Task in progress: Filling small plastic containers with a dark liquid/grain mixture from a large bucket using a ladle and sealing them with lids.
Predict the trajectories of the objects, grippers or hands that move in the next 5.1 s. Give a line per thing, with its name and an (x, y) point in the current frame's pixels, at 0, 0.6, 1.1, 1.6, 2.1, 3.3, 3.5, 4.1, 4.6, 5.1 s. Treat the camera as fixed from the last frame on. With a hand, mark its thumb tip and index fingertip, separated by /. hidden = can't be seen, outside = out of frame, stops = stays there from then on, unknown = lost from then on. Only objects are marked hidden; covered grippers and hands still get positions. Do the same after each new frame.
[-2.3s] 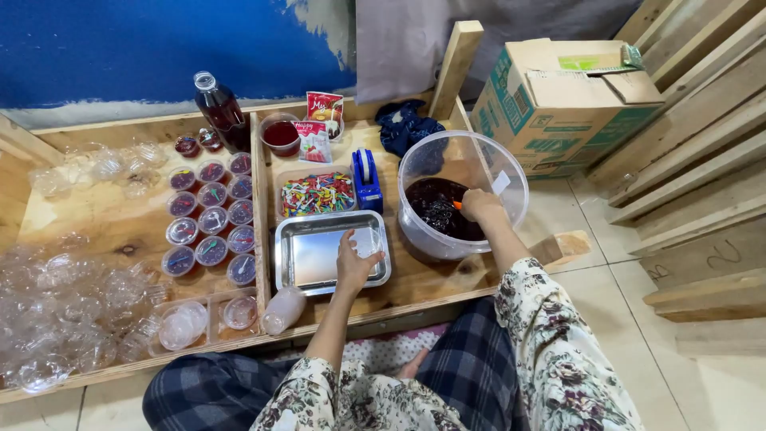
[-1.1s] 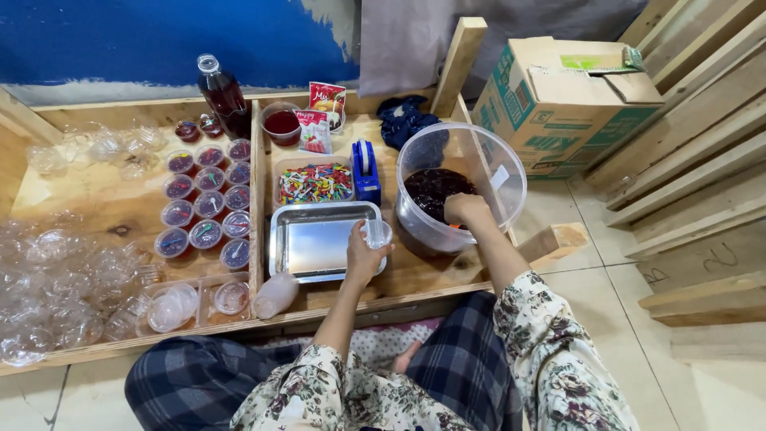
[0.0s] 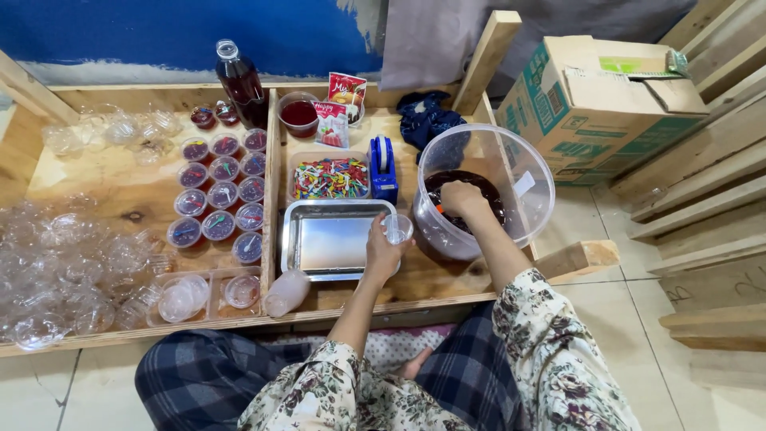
orange plastic ladle: (439, 208) (449, 201) (457, 196) (457, 220) hidden (455, 213) hidden hidden hidden hidden
small clear plastic cup: (396, 229) (398, 232) (394, 232) (389, 234) (386, 234) (385, 237) stops
left hand: (415, 241)/(383, 213) (415, 244)/(384, 216) (412, 244)/(380, 218) (405, 246)/(375, 221) (403, 248)/(373, 222) (402, 249)/(371, 224) (402, 250)/(370, 225) (398, 252)/(367, 227) stops
right hand: (455, 203)/(451, 205) (489, 200)/(487, 206) (470, 190)/(469, 192) (470, 213)/(470, 215) (485, 197)/(485, 198) (468, 210)/(465, 213) (461, 213)/(457, 215) (499, 194)/(498, 197) (455, 210)/(454, 210) (498, 213)/(498, 211)

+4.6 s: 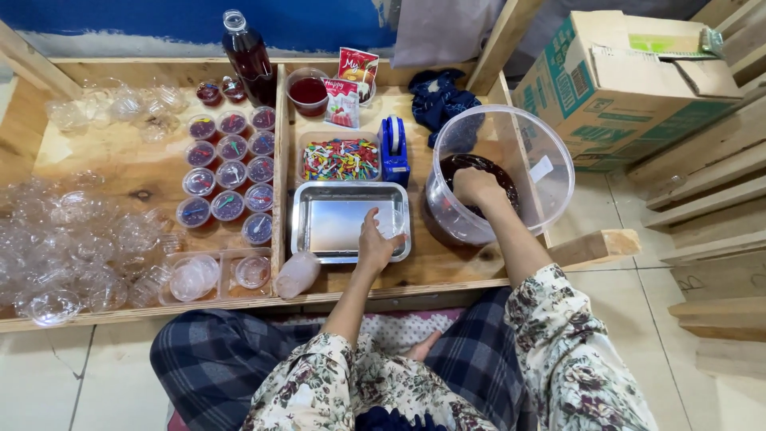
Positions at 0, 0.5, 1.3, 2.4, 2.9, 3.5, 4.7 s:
orange plastic ladle: hidden hidden (476, 163) (507, 174) (486, 188) (396, 246) (379, 253)
small clear plastic cup: (389, 223) (386, 224) (386, 225) (381, 226) (362, 237) stops
left hand: (406, 237)/(375, 210) (403, 238)/(373, 210) (403, 237)/(371, 210) (399, 238)/(368, 212) (376, 252)/(346, 225) (379, 247)/(347, 226) (385, 244)/(351, 222)
right hand: (463, 193)/(462, 193) (508, 197)/(508, 195) (488, 174)/(484, 169) (557, 175)/(550, 174) (553, 195)/(541, 191) (434, 257)/(430, 254) (398, 284)/(395, 272)

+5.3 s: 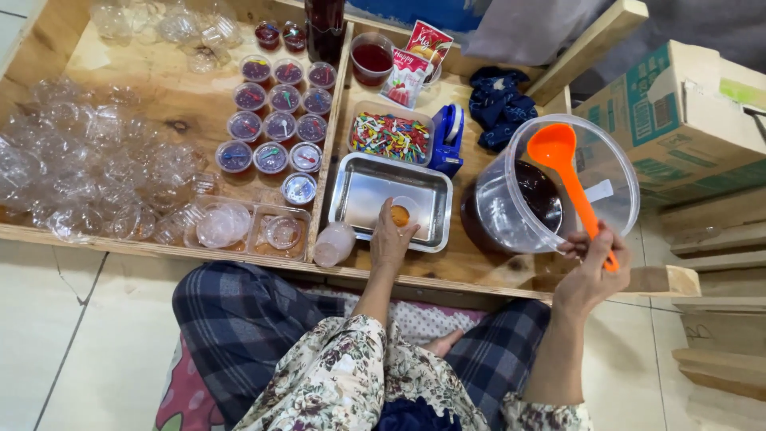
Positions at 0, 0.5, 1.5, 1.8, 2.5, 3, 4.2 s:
orange plastic ladle: (573, 187) (547, 194) (468, 223) (439, 232) (497, 215) (537, 205) (527, 207)
right hand: (610, 233)/(604, 225) (575, 191)/(567, 191) (522, 237)/(512, 234) (461, 256)/(456, 247) (549, 256)/(536, 243) (565, 201)/(558, 201) (595, 227)/(583, 219)

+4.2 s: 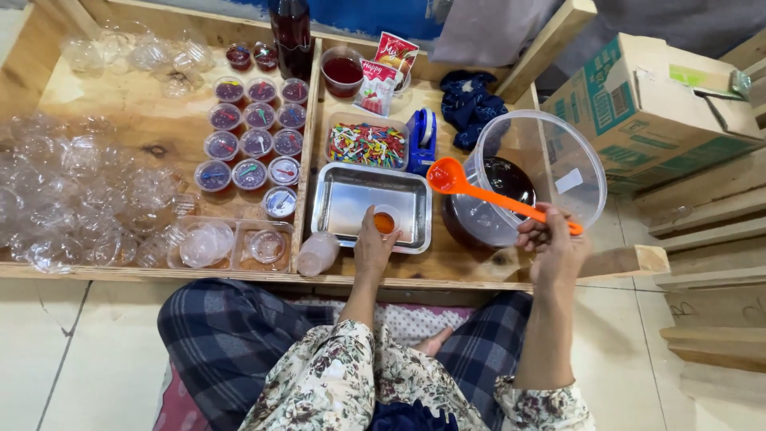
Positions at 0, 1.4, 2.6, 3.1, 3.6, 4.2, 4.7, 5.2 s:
orange plastic ladle: (493, 198) (517, 192) (489, 205) (421, 229) (421, 231) (526, 191) (535, 197) (539, 194)
right hand: (556, 210)/(545, 204) (544, 196)/(542, 196) (555, 211)/(541, 210) (443, 244)/(438, 239) (436, 257)/(435, 251) (552, 194)/(552, 195) (587, 198)/(577, 195) (610, 209)/(599, 203)

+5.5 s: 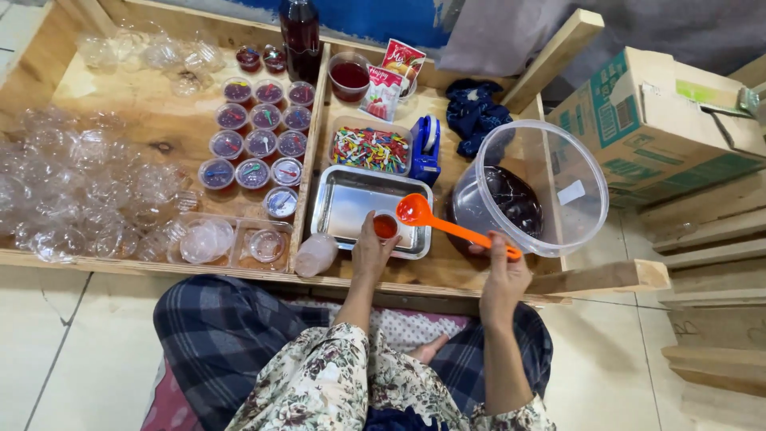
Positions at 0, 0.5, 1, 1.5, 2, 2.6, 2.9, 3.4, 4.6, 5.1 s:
orange plastic ladle: (452, 229) (411, 241) (416, 233) (412, 232) (408, 233) (404, 240) stops
left hand: (399, 239)/(372, 212) (398, 237)/(370, 212) (397, 237)/(367, 212) (393, 231)/(360, 210) (392, 228)/(363, 207) (386, 225)/(359, 203) (383, 230)/(362, 198) (267, 235)/(269, 219) (262, 238)/(262, 232) (248, 225)/(247, 227)
right hand: (500, 239)/(492, 233) (432, 268)/(432, 262) (428, 272)/(425, 263) (409, 270)/(410, 254) (398, 275)/(406, 261) (389, 226)/(389, 217) (386, 223)/(385, 212) (301, 225)/(293, 224) (282, 230)/(284, 228) (284, 235)/(277, 222)

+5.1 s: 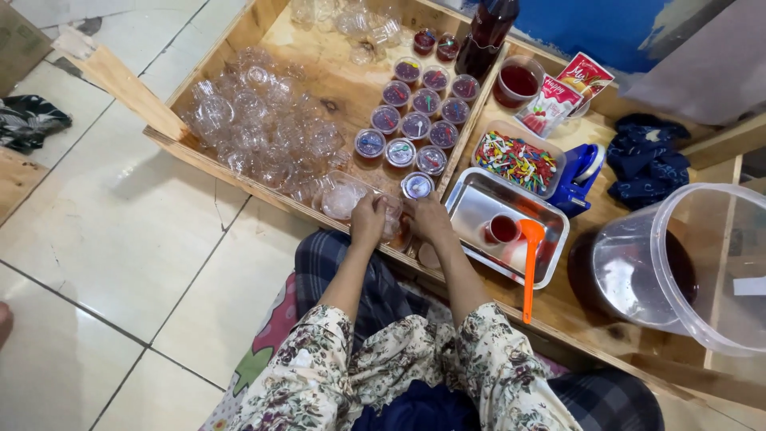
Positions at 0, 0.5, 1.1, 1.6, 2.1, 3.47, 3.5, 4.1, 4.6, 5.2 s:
small clear plastic cup: (500, 230) (500, 230) (500, 230) (496, 233) (493, 238) (489, 232) (490, 230) (498, 231) (524, 225) (529, 214)
small clear round lid: (390, 215) (425, 200) (517, 233) (512, 229) (508, 232) (502, 229) (504, 227) (514, 227) (543, 221) (547, 212)
left hand: (384, 200)/(381, 201) (416, 203)/(417, 202) (504, 251)/(501, 219) (501, 245)/(498, 213) (493, 250)/(492, 219) (491, 232)/(484, 221) (492, 232)/(485, 222) (501, 222)/(493, 218) (539, 215)/(528, 211) (556, 212)/(533, 215)
right hand: (408, 219)/(405, 204) (434, 207)/(431, 198) (531, 231)/(526, 225) (518, 225)/(518, 221) (512, 244)/(510, 224) (498, 241)/(515, 221) (498, 240)/(516, 220) (521, 234)/(527, 219) (565, 203)/(545, 220) (565, 199)/(548, 216)

